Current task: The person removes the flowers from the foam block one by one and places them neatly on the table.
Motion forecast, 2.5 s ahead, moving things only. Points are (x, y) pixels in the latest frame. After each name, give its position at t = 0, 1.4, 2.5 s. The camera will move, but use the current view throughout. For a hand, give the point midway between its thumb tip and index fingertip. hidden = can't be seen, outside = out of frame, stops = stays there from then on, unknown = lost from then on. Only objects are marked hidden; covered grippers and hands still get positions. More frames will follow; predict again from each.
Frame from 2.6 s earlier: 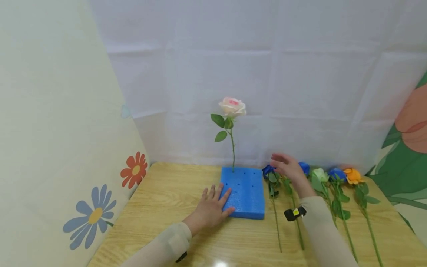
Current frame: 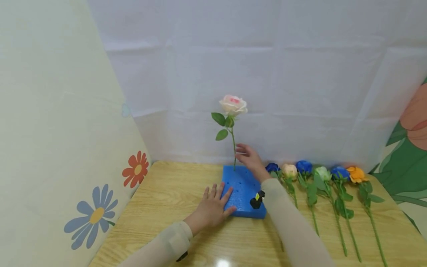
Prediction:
pale pink rose: (232, 122) (232, 122) (241, 110)

